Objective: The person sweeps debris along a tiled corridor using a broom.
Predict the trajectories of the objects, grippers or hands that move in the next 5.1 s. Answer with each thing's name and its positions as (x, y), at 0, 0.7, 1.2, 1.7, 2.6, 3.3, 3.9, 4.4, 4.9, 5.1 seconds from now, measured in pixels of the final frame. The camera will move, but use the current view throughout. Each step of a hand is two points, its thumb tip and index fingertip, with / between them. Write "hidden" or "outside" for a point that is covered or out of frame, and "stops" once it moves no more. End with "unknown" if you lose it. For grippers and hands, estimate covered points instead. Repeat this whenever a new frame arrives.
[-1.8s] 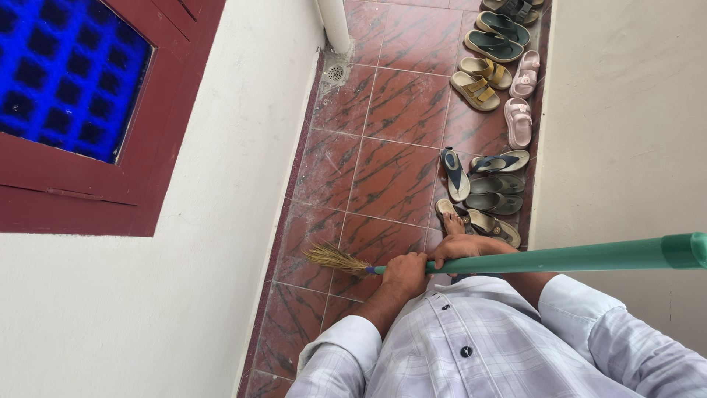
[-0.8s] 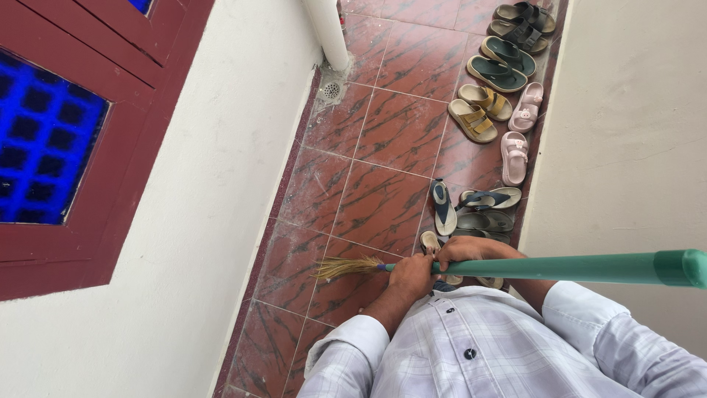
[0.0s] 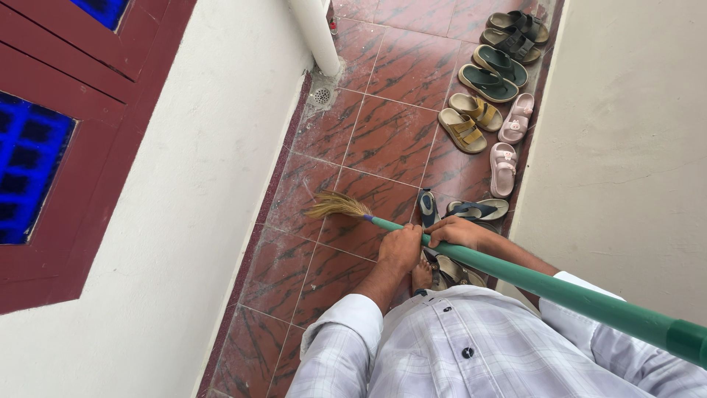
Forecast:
straw broom with green handle: (435, 243) (446, 249) (456, 246) (463, 232) (458, 175) (448, 126) (441, 147) (437, 109) (394, 131) (391, 159)
left hand: (416, 243)/(414, 237) (436, 259)/(429, 247) (438, 252)/(437, 240) (441, 239)/(440, 229) (439, 182)/(440, 191) (404, 126)/(426, 137) (402, 147)/(416, 152) (408, 104)/(416, 109) (359, 132)/(368, 133) (359, 163)/(369, 164)
right hand: (433, 243)/(426, 235) (459, 259)/(446, 252) (456, 243)/(449, 241) (467, 229)/(449, 226) (459, 166)/(449, 169) (442, 113)/(427, 119) (421, 143)/(414, 149) (425, 97)/(416, 102) (375, 127)/(364, 138) (379, 155)/(376, 162)

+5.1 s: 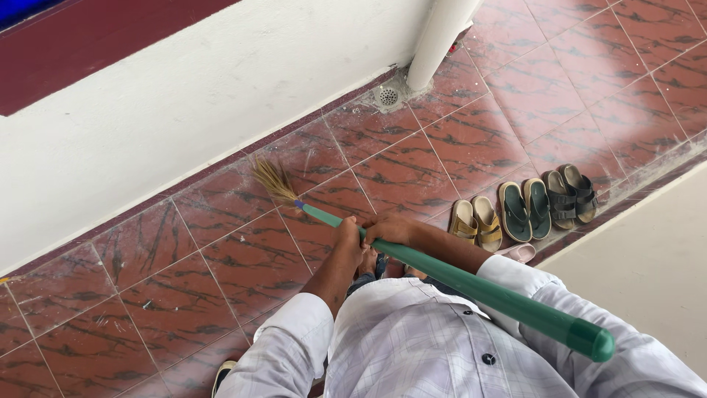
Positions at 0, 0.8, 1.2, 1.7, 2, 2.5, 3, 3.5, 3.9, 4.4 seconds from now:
straw broom with green handle: (378, 243) (431, 230) (419, 255) (458, 246) (462, 250) (498, 255) (541, 241) (549, 251) (577, 236) (565, 249)
left hand: (353, 216)/(360, 224) (417, 198)/(420, 209) (400, 228)/(408, 238) (444, 211)/(446, 225) (440, 219)/(444, 231) (480, 231)/(485, 238) (515, 210)/(519, 223) (523, 228)/(526, 238) (548, 211)/(551, 222) (536, 229)/(541, 240)
right hand: (369, 242)/(364, 239) (422, 223)/(415, 222) (408, 248)/(398, 239) (452, 239)/(441, 225) (455, 248)/(440, 231) (500, 249)/(486, 237) (549, 239)/(521, 226) (557, 247)/(535, 236) (592, 236)/(561, 227) (579, 244)/(556, 242)

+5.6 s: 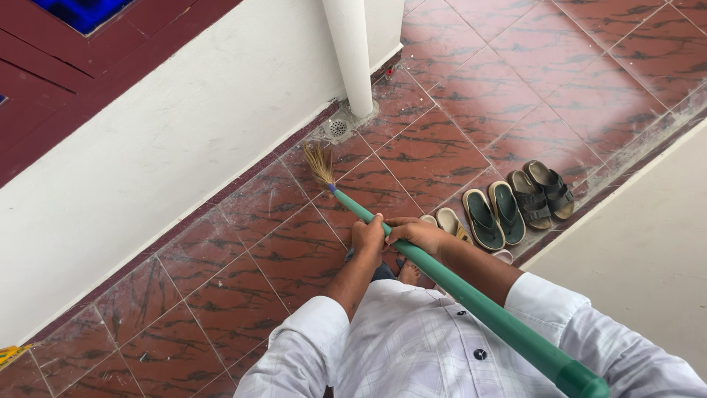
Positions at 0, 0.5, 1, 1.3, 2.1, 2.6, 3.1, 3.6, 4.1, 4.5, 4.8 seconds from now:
straw broom with green handle: (400, 243) (374, 220) (401, 200) (410, 201) (417, 179) (395, 175) (427, 180) (487, 178) (553, 154) (542, 184) (536, 206)
left hand: (380, 213)/(383, 221) (356, 196)/(358, 204) (391, 185)/(383, 190) (400, 186)/(399, 197) (413, 170)/(412, 182) (391, 185)/(388, 174) (422, 183)/(414, 165) (478, 180)/(477, 155) (537, 155)/(534, 139) (539, 192)/(522, 164) (531, 213)/(533, 175)
right hand: (387, 238)/(376, 227) (367, 212)/(358, 211) (404, 189)/(389, 193) (412, 187)/(395, 188) (403, 165)/(414, 158) (396, 169)/(383, 161) (425, 175)/(417, 171) (487, 172)/(481, 166) (560, 151)/(538, 140) (551, 181)/(522, 178) (538, 202)/(529, 208)

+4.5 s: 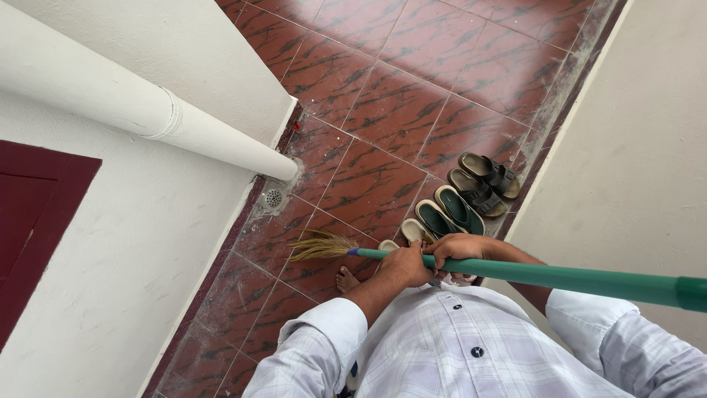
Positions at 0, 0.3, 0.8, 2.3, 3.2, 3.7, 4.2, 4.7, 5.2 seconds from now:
straw broom with green handle: (439, 263) (447, 276) (480, 260) (473, 218) (417, 225) (408, 200) (395, 200) (419, 176) (424, 190)
left hand: (436, 278)/(417, 243) (446, 284)/(437, 239) (481, 269)/(463, 253) (465, 226)/(458, 185) (415, 235)/(397, 213) (402, 203)/(393, 179) (383, 182)/(388, 185) (408, 156)/(411, 161) (413, 179)/(417, 192)
right hand: (442, 264)/(421, 259) (444, 277)/(441, 280) (480, 263)/(466, 249) (473, 219)/(462, 198) (412, 222)/(401, 217) (406, 197)/(397, 184) (389, 189)/(383, 194) (413, 165)/(404, 157) (422, 176)/(414, 189)

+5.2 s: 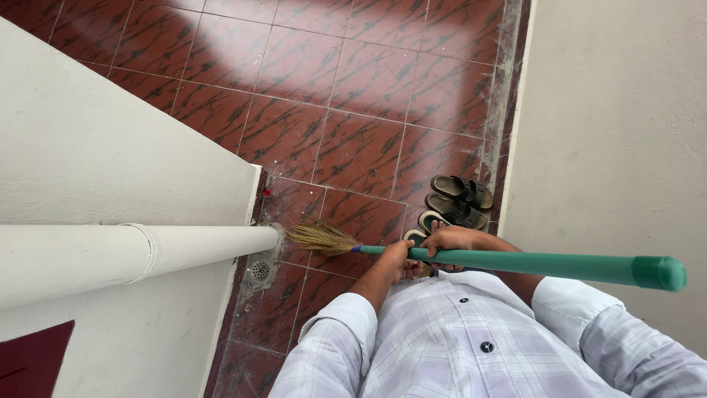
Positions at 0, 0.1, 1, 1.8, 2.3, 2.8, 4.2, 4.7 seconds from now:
straw broom with green handle: (429, 255) (438, 251) (491, 179) (504, 173) (495, 160) (447, 165) (461, 119) (447, 136)
left hand: (411, 241)/(417, 252) (420, 241)/(420, 251) (468, 166)/(472, 184) (479, 160)/(479, 166) (461, 141)/(459, 145) (402, 155)/(400, 159) (438, 102)/(421, 109) (417, 139)/(424, 143)
right hand: (430, 253)/(422, 261) (441, 248)/(432, 250) (501, 172)/(502, 180) (509, 164)/(504, 174) (509, 151)/(485, 151) (468, 156)/(442, 145) (460, 102)/(435, 106) (451, 117)/(440, 125)

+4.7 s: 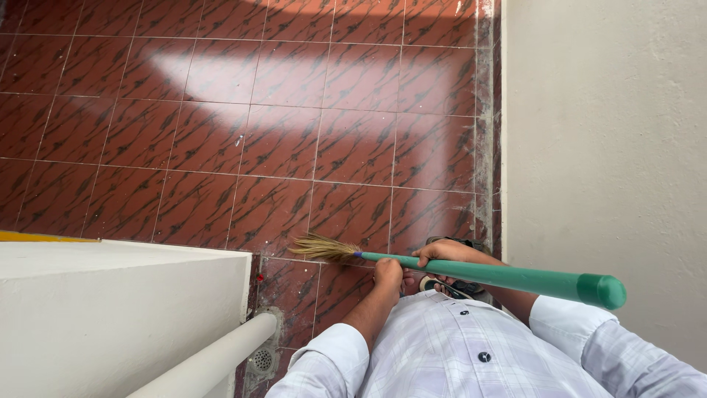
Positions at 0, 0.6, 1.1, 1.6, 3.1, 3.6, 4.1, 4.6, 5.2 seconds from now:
straw broom with green handle: (425, 264) (422, 261) (421, 256) (440, 209) (545, 169) (556, 143) (548, 119) (552, 114) (533, 116)
left hand: (396, 261)/(405, 261) (412, 271)/(402, 250) (415, 265)/(402, 252) (425, 219)/(415, 211) (550, 179)/(524, 174) (553, 151)/(539, 145) (539, 119)/(525, 98) (539, 116)/(517, 103) (522, 125)/(505, 116)
right hand: (424, 262)/(416, 258) (422, 255)/(413, 254) (416, 253)/(414, 262) (440, 201)/(445, 211) (543, 169)/(544, 177) (557, 141)/(551, 148) (553, 111)/(536, 116) (559, 104)/(534, 109) (532, 105)/(535, 115)

